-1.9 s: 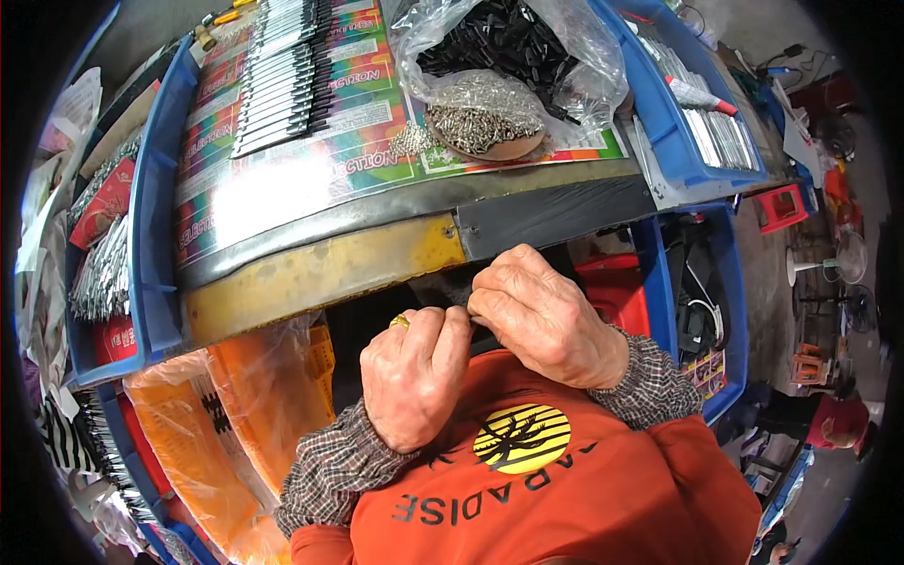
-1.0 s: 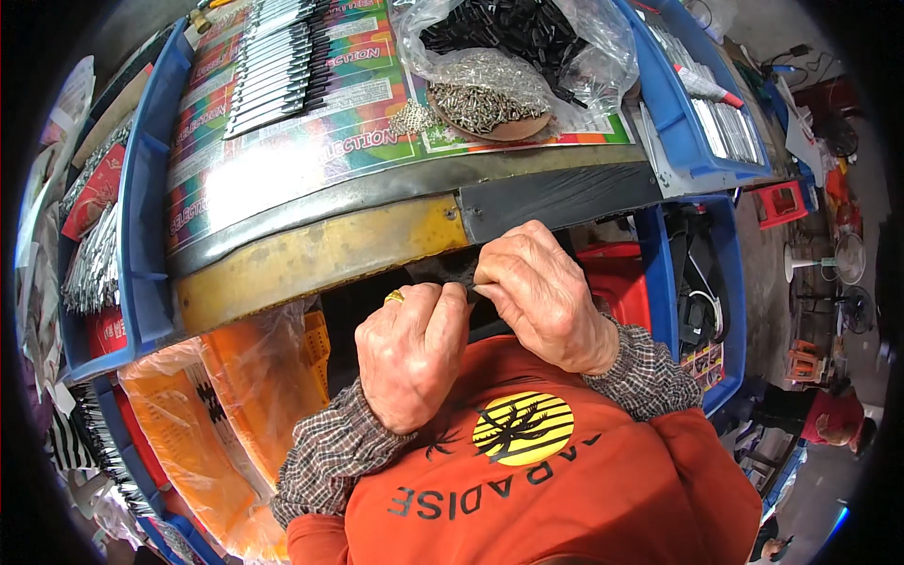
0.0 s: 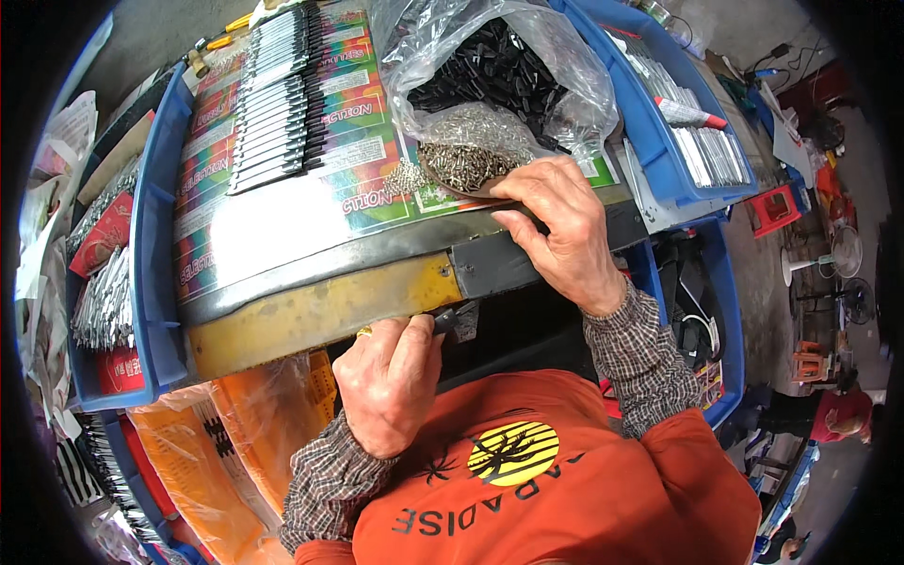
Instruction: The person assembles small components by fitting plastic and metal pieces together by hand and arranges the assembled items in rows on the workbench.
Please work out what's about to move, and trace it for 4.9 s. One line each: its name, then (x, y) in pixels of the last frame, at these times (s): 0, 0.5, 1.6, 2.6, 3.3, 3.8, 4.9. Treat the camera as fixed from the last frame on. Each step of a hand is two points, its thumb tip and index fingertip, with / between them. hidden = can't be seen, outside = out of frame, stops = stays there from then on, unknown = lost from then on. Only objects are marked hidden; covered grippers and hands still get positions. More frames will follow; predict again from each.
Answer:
silver compass with black plastic head: (442, 323) (439, 325) (453, 339) (384, 275) (280, 92) (287, 83) hidden
left hand: (425, 342)/(426, 324) (423, 345)/(422, 325) (445, 354)/(438, 342) (372, 294)/(369, 282) (267, 106)/(270, 92) (278, 90)/(286, 77) (234, 211)/(237, 204)
right hand: (504, 213)/(504, 190) (490, 206)/(488, 180) (469, 339)/(477, 325) (486, 280)/(485, 264) (481, 273)/(484, 254) unknown

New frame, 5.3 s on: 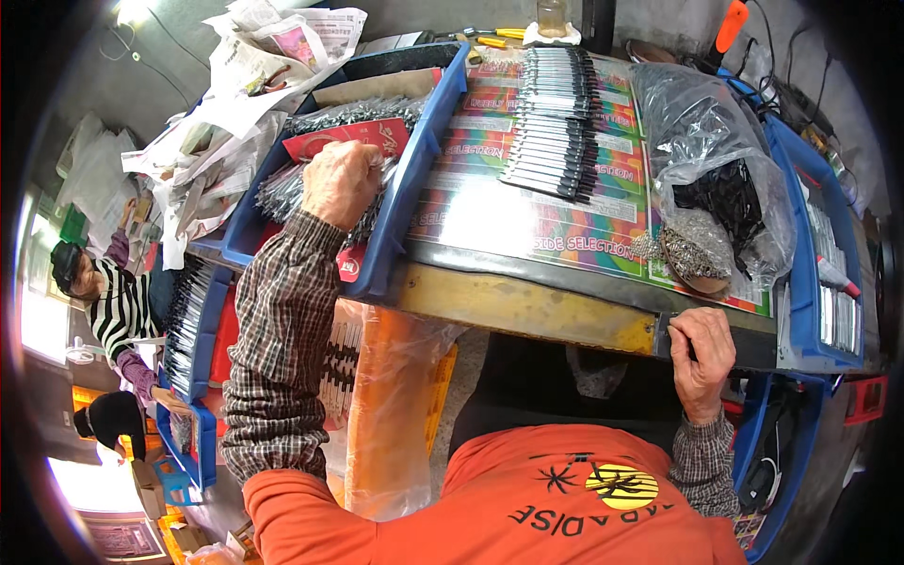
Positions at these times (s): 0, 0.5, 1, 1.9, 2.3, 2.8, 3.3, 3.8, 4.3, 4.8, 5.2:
slim silver metal compass leg: hidden hidden (354, 143) (558, 240) (574, 263) (579, 284) (614, 320) (628, 363) (638, 369) stops
flat silver metal compass leg: hidden hidden hidden hidden hidden (819, 290) (826, 304) (677, 370) (644, 372) stops
left hand: (373, 165)/(374, 161) (368, 171)/(365, 173) (346, 169)/(350, 167) (560, 269)/(553, 263) (578, 285)/(572, 280) (578, 304)/(575, 299) (612, 335)/(614, 327) (630, 360)/(631, 352) (639, 368)/(643, 361) stops
right hand: (674, 328)/(679, 320) (673, 330)/(678, 324) (687, 345)/(697, 339) (821, 297)/(819, 285) (816, 286)/(814, 276) (817, 294)/(823, 285) (819, 311)/(821, 307) (673, 372)/(668, 353) (634, 385)/(640, 332) stops

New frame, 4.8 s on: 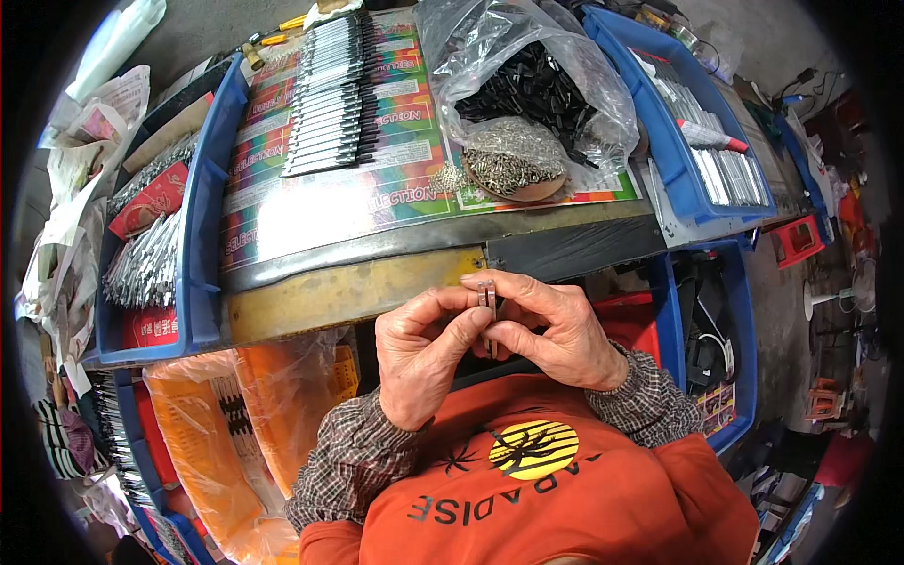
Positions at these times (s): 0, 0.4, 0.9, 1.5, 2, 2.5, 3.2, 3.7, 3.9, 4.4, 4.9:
slim silver metal compass leg: (483, 308) (485, 307) (482, 303) (500, 341) (500, 291) (474, 294) (473, 302) (486, 315) (490, 319) (493, 322) (491, 332)
flat silver metal compass leg: (493, 308) (493, 307) (490, 303) (506, 341) (506, 293) (478, 299) (477, 307) (489, 320) (493, 324) (496, 326) (495, 335)
black plastic compass head: hidden hidden hidden hidden hidden (582, 154) (590, 158) (530, 281) (520, 296) (509, 308) (503, 323)
left hand: (481, 313)/(489, 301) (483, 314)/(488, 300) (484, 308)/(486, 296) (499, 348)/(502, 344) (498, 308)/(492, 291) (467, 307)/(468, 291) (466, 313)/(468, 299) (480, 326)/(481, 310) (483, 333)/(487, 316) (484, 334)/(485, 317) (485, 340)/(487, 324)
right hand: (488, 329)/(468, 274) (491, 329)/(471, 274) (488, 327)/(468, 273) (512, 330)/(503, 320) (507, 292)/(504, 280) (584, 161)/(584, 148) (588, 165)/(592, 153) (539, 287)/(530, 267) (531, 298)/(521, 279) (521, 298)/(512, 291) (507, 308)/(502, 309)

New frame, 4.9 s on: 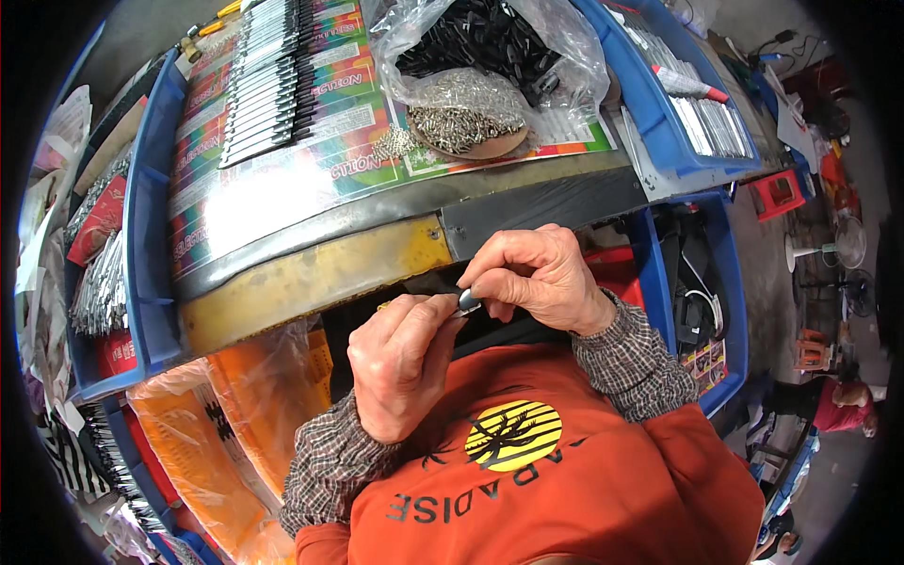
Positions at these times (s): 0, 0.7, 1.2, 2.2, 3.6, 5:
slim silver metal compass leg: (458, 311) (461, 329) hidden hidden hidden hidden
flat silver metal compass leg: (462, 314) (465, 333) hidden hidden hidden hidden
black plastic compass head: (469, 299) (476, 319) (480, 333) (472, 306) (432, 293) (455, 304)
left hand: (453, 319)/(451, 303) (457, 336)/(458, 321) (463, 347)/(462, 335) (453, 321)/(453, 307) (412, 312)/(407, 295) (444, 322)/(438, 301)
right hand: (471, 283)/(467, 284) (480, 331)/(473, 308) (483, 340)/(479, 321) (500, 290)/(493, 264) (504, 162)/(503, 151) (465, 291)/(468, 281)

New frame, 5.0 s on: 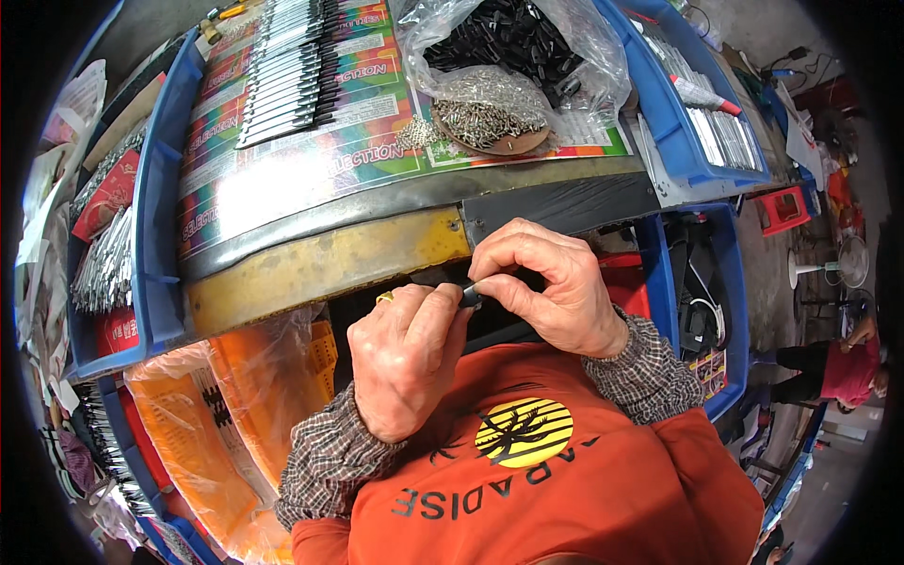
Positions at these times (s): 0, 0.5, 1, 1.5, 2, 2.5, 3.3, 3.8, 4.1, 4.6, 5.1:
black plastic compass head: (470, 297) (465, 296) (464, 273) (447, 276) (452, 280) (460, 290) (451, 280) (352, 179) (291, 90) (308, 53) hidden
left hand: (457, 314)/(454, 292) (454, 310)/(452, 291) (444, 295)/(444, 272) (429, 300)/(425, 276) (429, 302)/(428, 286) (445, 304)/(440, 292) (441, 303)/(438, 282) (338, 191)/(335, 171) (276, 108)/(276, 91) (290, 63)/(295, 51) (291, 58)/(301, 48)
right hand: (481, 284)/(485, 274) (486, 302)/(482, 281) (512, 192)/(515, 169) (509, 164)/(513, 141) (513, 158)/(516, 149) (477, 286)/(483, 275) (478, 302)/(467, 282) (503, 223)/(507, 203) (497, 220)/(502, 203) (495, 234)/(499, 213) (493, 234)/(496, 213)

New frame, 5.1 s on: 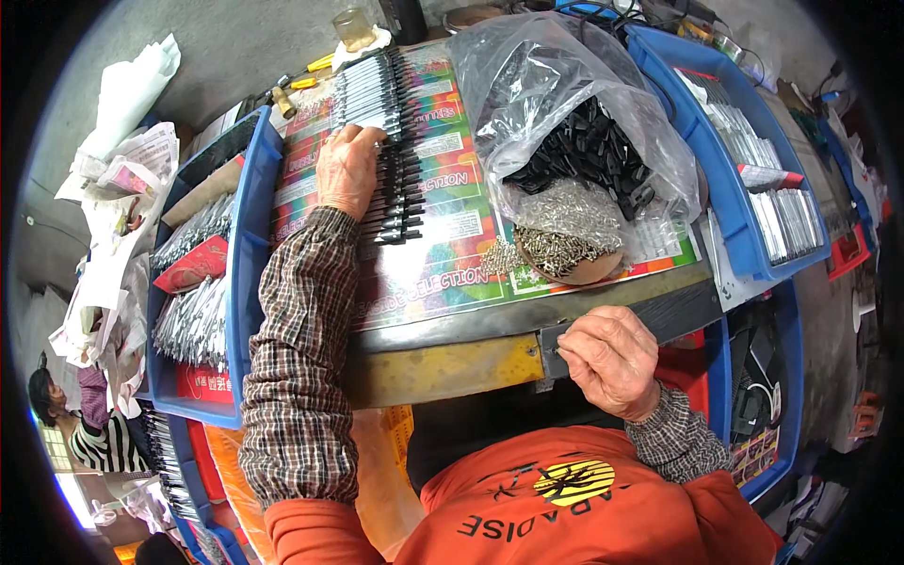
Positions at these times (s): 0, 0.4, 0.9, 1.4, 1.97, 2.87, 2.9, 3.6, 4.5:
left hand: (371, 147)/(380, 136) (375, 142)/(383, 133) (384, 227)/(384, 224) (198, 279)/(199, 278) (203, 281)/(202, 278) (200, 288)/(196, 288) (200, 288)/(197, 287) (179, 288)/(175, 288) (247, 322)/(242, 314)
right hand: (565, 348)/(569, 335) (566, 346)/(567, 334) (575, 332)/(576, 326) (575, 327)/(577, 322) (580, 322)/(580, 319) (623, 326)/(626, 324) (625, 326)/(628, 323) (752, 275)/(755, 272) (750, 199)/(747, 181)

